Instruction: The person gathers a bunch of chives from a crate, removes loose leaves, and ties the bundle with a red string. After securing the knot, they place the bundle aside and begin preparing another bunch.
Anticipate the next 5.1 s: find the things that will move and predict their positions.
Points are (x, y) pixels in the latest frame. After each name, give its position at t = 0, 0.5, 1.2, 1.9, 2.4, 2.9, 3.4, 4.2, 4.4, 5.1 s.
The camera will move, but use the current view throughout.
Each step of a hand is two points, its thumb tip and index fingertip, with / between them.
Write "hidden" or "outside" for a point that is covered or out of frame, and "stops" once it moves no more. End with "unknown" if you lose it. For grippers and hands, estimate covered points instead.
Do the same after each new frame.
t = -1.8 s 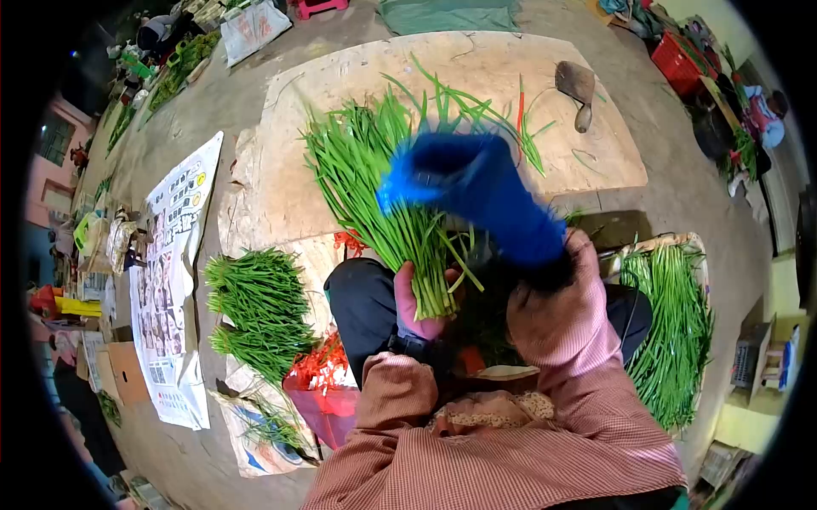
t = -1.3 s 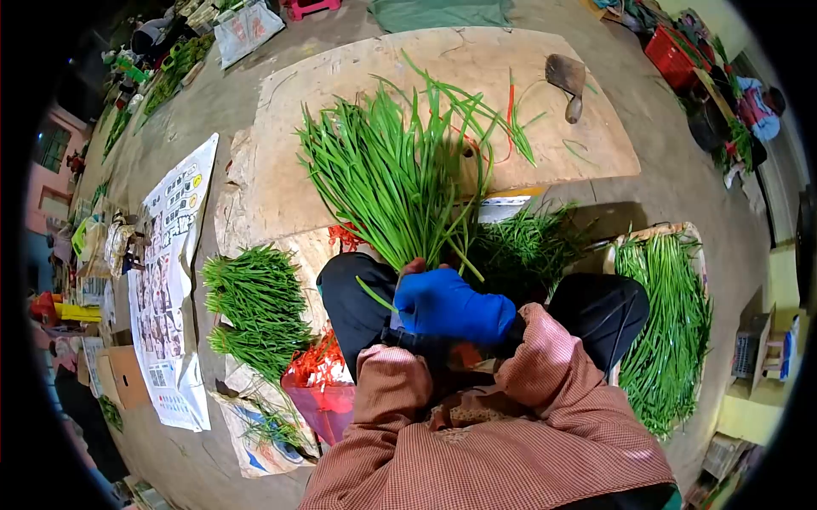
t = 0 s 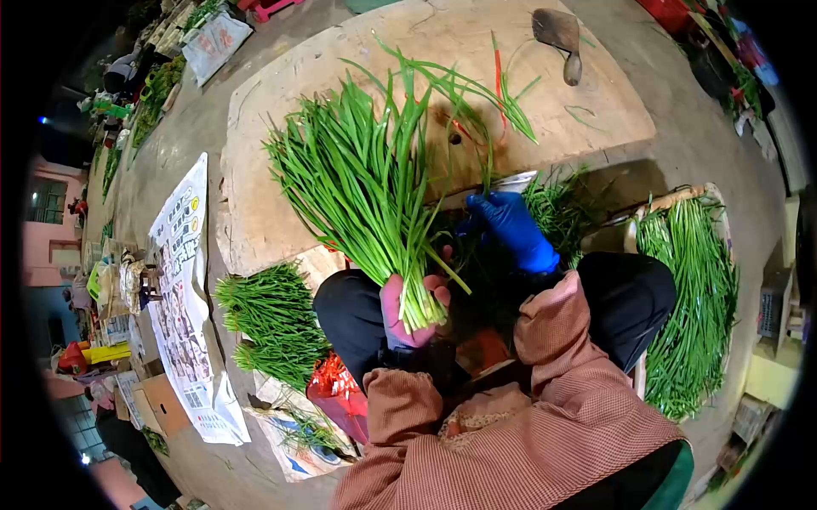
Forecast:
bunch of green chives: (368, 194) (358, 197) (373, 196) (367, 205) (378, 200) (379, 204) (388, 204) (387, 199) stops
left hand: (394, 274)/(421, 242) (402, 272)/(426, 252) (428, 271)/(425, 251) (405, 293)/(403, 271) (385, 278)/(411, 258) (385, 278)/(420, 256) (403, 272)/(435, 260) (406, 270)/(431, 254) (408, 271)/(431, 255) (425, 286)/(436, 272)
right hand: (469, 192)/(469, 213) (413, 193)/(423, 216) (437, 258)/(454, 226) (415, 273)/(425, 238) (438, 240)/(451, 250) (437, 245)/(438, 239) (464, 249)/(469, 255) (522, 259)/(524, 273) (539, 246)/(556, 261) (428, 304)/(433, 294)

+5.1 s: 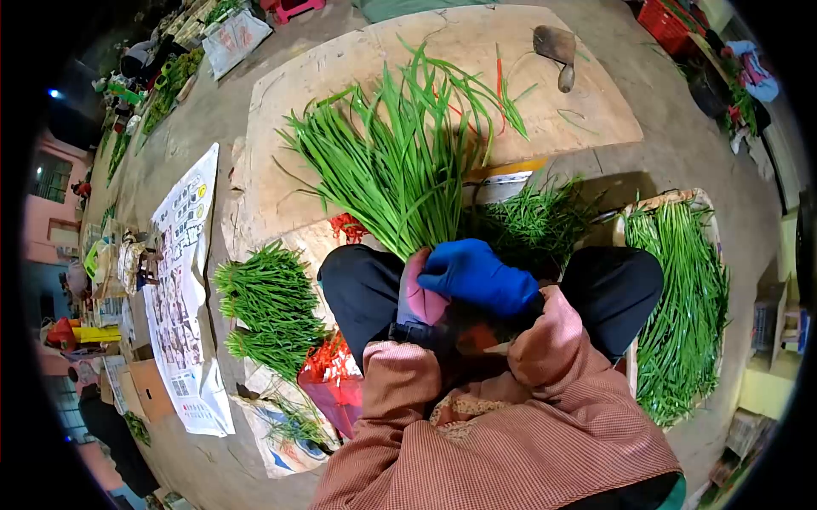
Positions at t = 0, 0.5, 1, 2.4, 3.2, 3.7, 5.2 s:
left hand: (425, 259)/(435, 249) (413, 248)/(439, 226) (409, 248)/(430, 230) (413, 247)/(436, 230) (432, 246)/(442, 240) (437, 251)/(445, 240) (440, 258)/(445, 255)
right hand: (428, 272)/(433, 264) (457, 226)/(455, 216) (429, 205)/(435, 195) (424, 228)/(426, 228) (462, 256)/(467, 238) (491, 207)/(486, 209) (426, 233)/(435, 224)

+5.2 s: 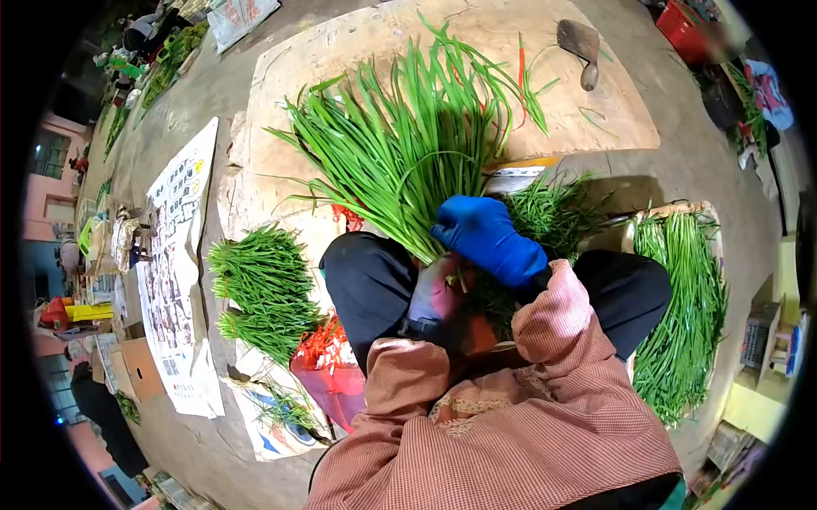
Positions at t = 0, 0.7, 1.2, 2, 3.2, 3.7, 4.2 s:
left hand: (448, 252)/(454, 249) (452, 254)/(460, 239) (443, 259)/(458, 241) (437, 254)/(459, 241) (449, 245)/(456, 230) (446, 251)/(452, 244) (441, 249)/(455, 249)
right hand: (438, 226)/(447, 217) (505, 209)/(505, 210) (478, 181)/(480, 188) (463, 250)/(471, 235) (535, 232)/(535, 245) (448, 214)/(446, 204) (429, 220)/(441, 198)

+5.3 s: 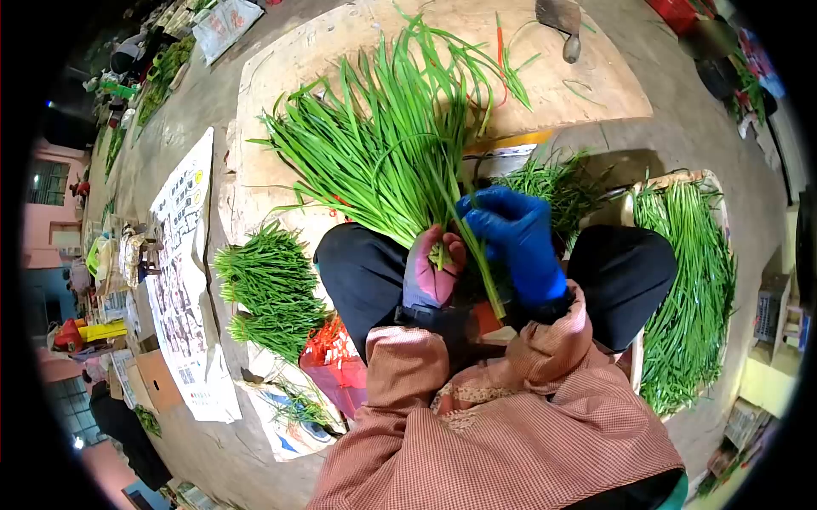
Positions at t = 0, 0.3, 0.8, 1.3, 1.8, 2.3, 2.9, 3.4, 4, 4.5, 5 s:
left hand: (428, 230)/(435, 223) (428, 231)/(436, 220) (432, 233)/(443, 229) (431, 230)/(445, 217) (434, 230)/(444, 231) (437, 230)/(442, 230) (442, 229)/(443, 221) (457, 242)/(454, 233) (446, 237)/(447, 229) (454, 240)/(452, 230) (421, 232)/(434, 219)
right hand: (468, 209)/(464, 203) (469, 185)/(466, 184) (455, 203)/(453, 197) (521, 191)/(519, 181) (440, 206)/(450, 209) (445, 203)/(453, 208) (506, 193)/(513, 201) (439, 214)/(448, 194) (460, 196)/(465, 179) (427, 215)/(442, 208) (436, 232)/(442, 236)

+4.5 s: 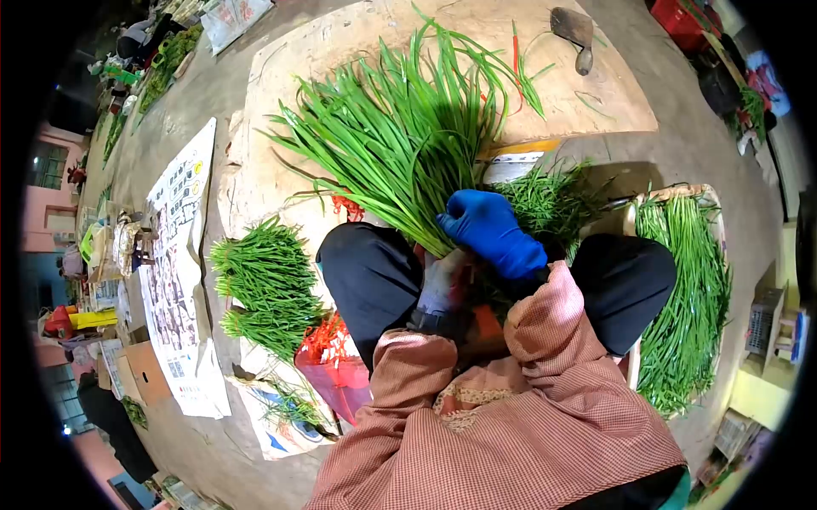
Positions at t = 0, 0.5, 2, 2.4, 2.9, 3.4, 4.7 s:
bunch of green chives: (402, 153) (398, 148) (380, 156) (396, 149) (395, 147) (395, 146) (390, 155)
left hand: (466, 242)/(464, 232) (433, 232)/(446, 220) (408, 227)/(449, 206) (474, 258)/(470, 224) (473, 257)/(472, 226) (460, 229)/(476, 218) (440, 228)/(465, 214)
right hand: (440, 216)/(455, 210) (451, 233)/(457, 236) (467, 208)/(466, 210) (464, 236)/(464, 242) (462, 220)/(472, 239) (514, 218)/(526, 203) (482, 195)/(484, 200)

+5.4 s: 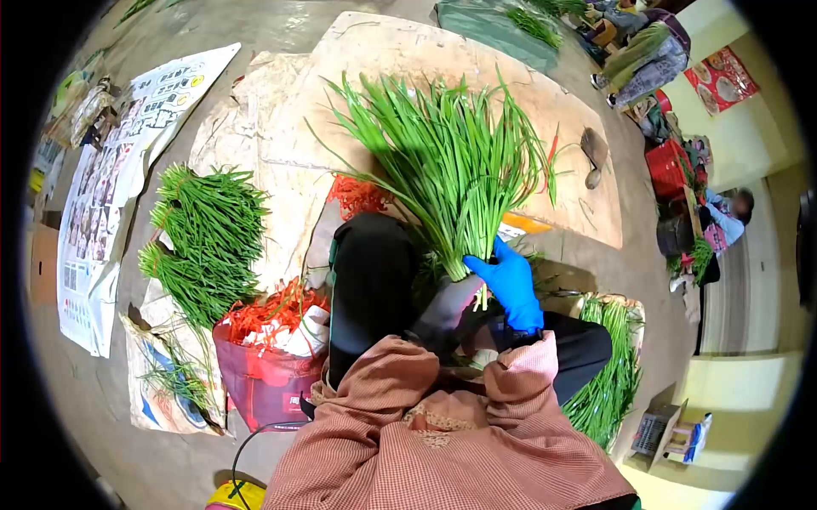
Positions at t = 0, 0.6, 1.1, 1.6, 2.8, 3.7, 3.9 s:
bunch of green chives: (447, 168) (449, 172) (450, 177) (435, 160) (461, 181) (461, 179) (456, 175)
left hand: (482, 273)/(490, 267) (487, 272)/(499, 272) (490, 277)/(494, 266) (494, 277)/(490, 260) (467, 254)/(485, 254) (481, 296)/(480, 252) (476, 266)/(488, 260)
right hand: (473, 257)/(485, 233) (486, 244)/(487, 231) (509, 240)/(508, 239) (447, 196)/(455, 188) (487, 317)/(484, 315) (479, 306)/(482, 310) (474, 303)/(475, 308)

